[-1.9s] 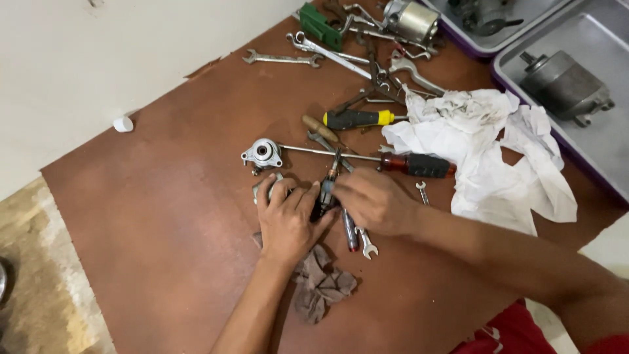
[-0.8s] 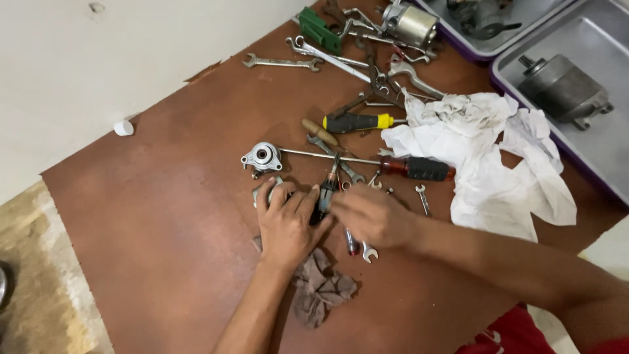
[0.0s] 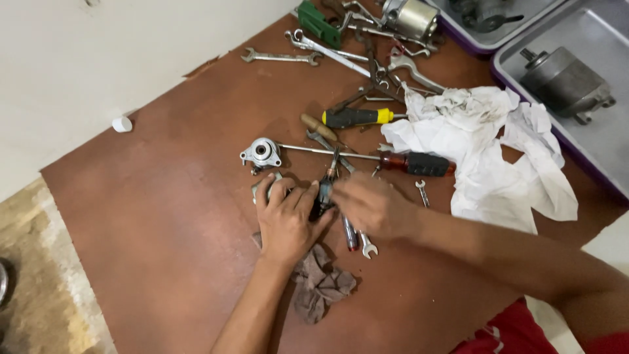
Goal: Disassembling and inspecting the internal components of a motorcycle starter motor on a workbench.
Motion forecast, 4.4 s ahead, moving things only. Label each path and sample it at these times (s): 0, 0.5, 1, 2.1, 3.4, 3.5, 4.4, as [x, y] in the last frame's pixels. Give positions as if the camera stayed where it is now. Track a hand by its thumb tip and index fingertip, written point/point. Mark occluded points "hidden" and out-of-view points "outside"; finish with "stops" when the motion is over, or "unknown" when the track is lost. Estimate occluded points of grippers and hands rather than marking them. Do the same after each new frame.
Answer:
right hand: [336, 200]/[330, 192] [333, 207]/[328, 202] [331, 209]/[327, 205] [334, 207]/[327, 200] [333, 192]/[326, 188] [329, 205]/[324, 201] [331, 201]/[329, 196]

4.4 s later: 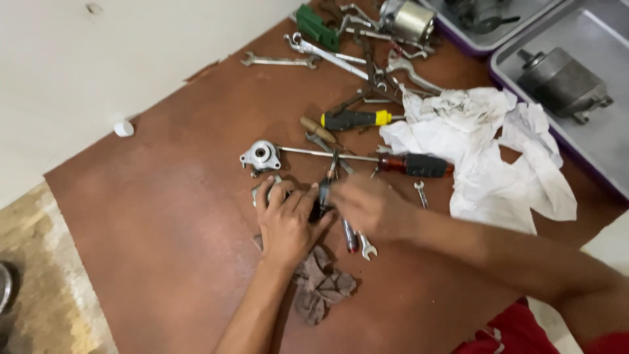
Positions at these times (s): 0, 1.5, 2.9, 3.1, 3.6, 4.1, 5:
starter motor armature: [324, 193] [329, 208] [309, 272] [312, 273] [303, 276] [305, 273] [352, 190]
small blue-grey scraper blade: [325, 191] [346, 163] [344, 188] [338, 199] [326, 222] [302, 237] [373, 165]
left hand: [330, 210]/[318, 184] [340, 211]/[316, 204] [325, 283]/[296, 281] [327, 279]/[300, 286] [317, 282]/[294, 297] [322, 276]/[294, 285] [370, 204]/[337, 203]
right hand: [332, 202]/[330, 198] [353, 171]/[351, 167] [350, 192]/[349, 189] [348, 203]/[346, 200] [339, 223]/[333, 221] [314, 248]/[315, 247] [386, 168]/[382, 167]

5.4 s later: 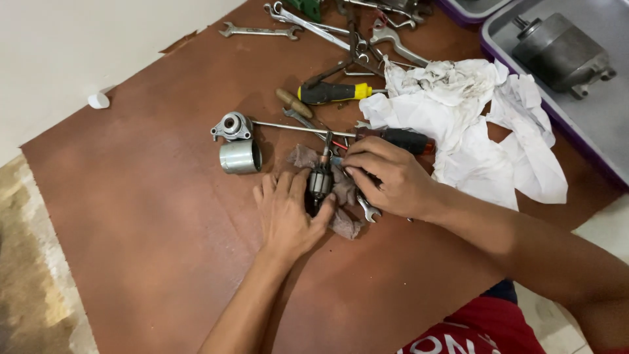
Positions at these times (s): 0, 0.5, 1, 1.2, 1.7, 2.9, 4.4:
small blue-grey scraper blade: [338, 161] [326, 168] [321, 168] [322, 167] [324, 170] [331, 169] [333, 175]
left hand: [332, 198]/[309, 171] [332, 194]/[310, 171] [337, 195]/[311, 168] [337, 198]/[312, 169] [338, 196]/[313, 169] [347, 215]/[313, 191] [347, 206]/[315, 155]
right hand: [350, 165]/[344, 162] [339, 175]/[332, 169] [339, 180]/[324, 171] [341, 178]/[327, 169] [352, 190]/[325, 172] [352, 193]/[332, 169] [364, 199]/[334, 177]

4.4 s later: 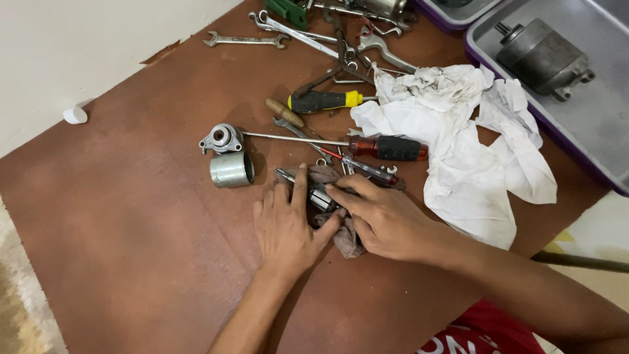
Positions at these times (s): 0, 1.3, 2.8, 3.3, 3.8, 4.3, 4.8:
right hand: [358, 209]/[327, 189] [361, 223]/[320, 191] [363, 231]/[323, 192] [351, 224]/[318, 191] [354, 225]/[322, 192] [366, 229]/[324, 191] [363, 230]/[322, 190]

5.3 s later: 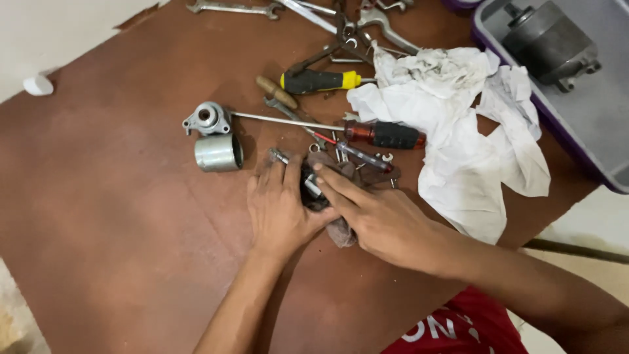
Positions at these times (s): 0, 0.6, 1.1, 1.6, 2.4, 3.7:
left hand: [342, 207]/[303, 154] [341, 209]/[303, 156] [335, 212]/[304, 156] [329, 215]/[309, 155] [332, 215]/[307, 156] [335, 215]/[307, 160]
right hand: [362, 218]/[320, 175] [357, 214]/[313, 172] [367, 189]/[328, 155] [360, 211]/[323, 177] [357, 222]/[323, 184] [343, 216]/[316, 179]

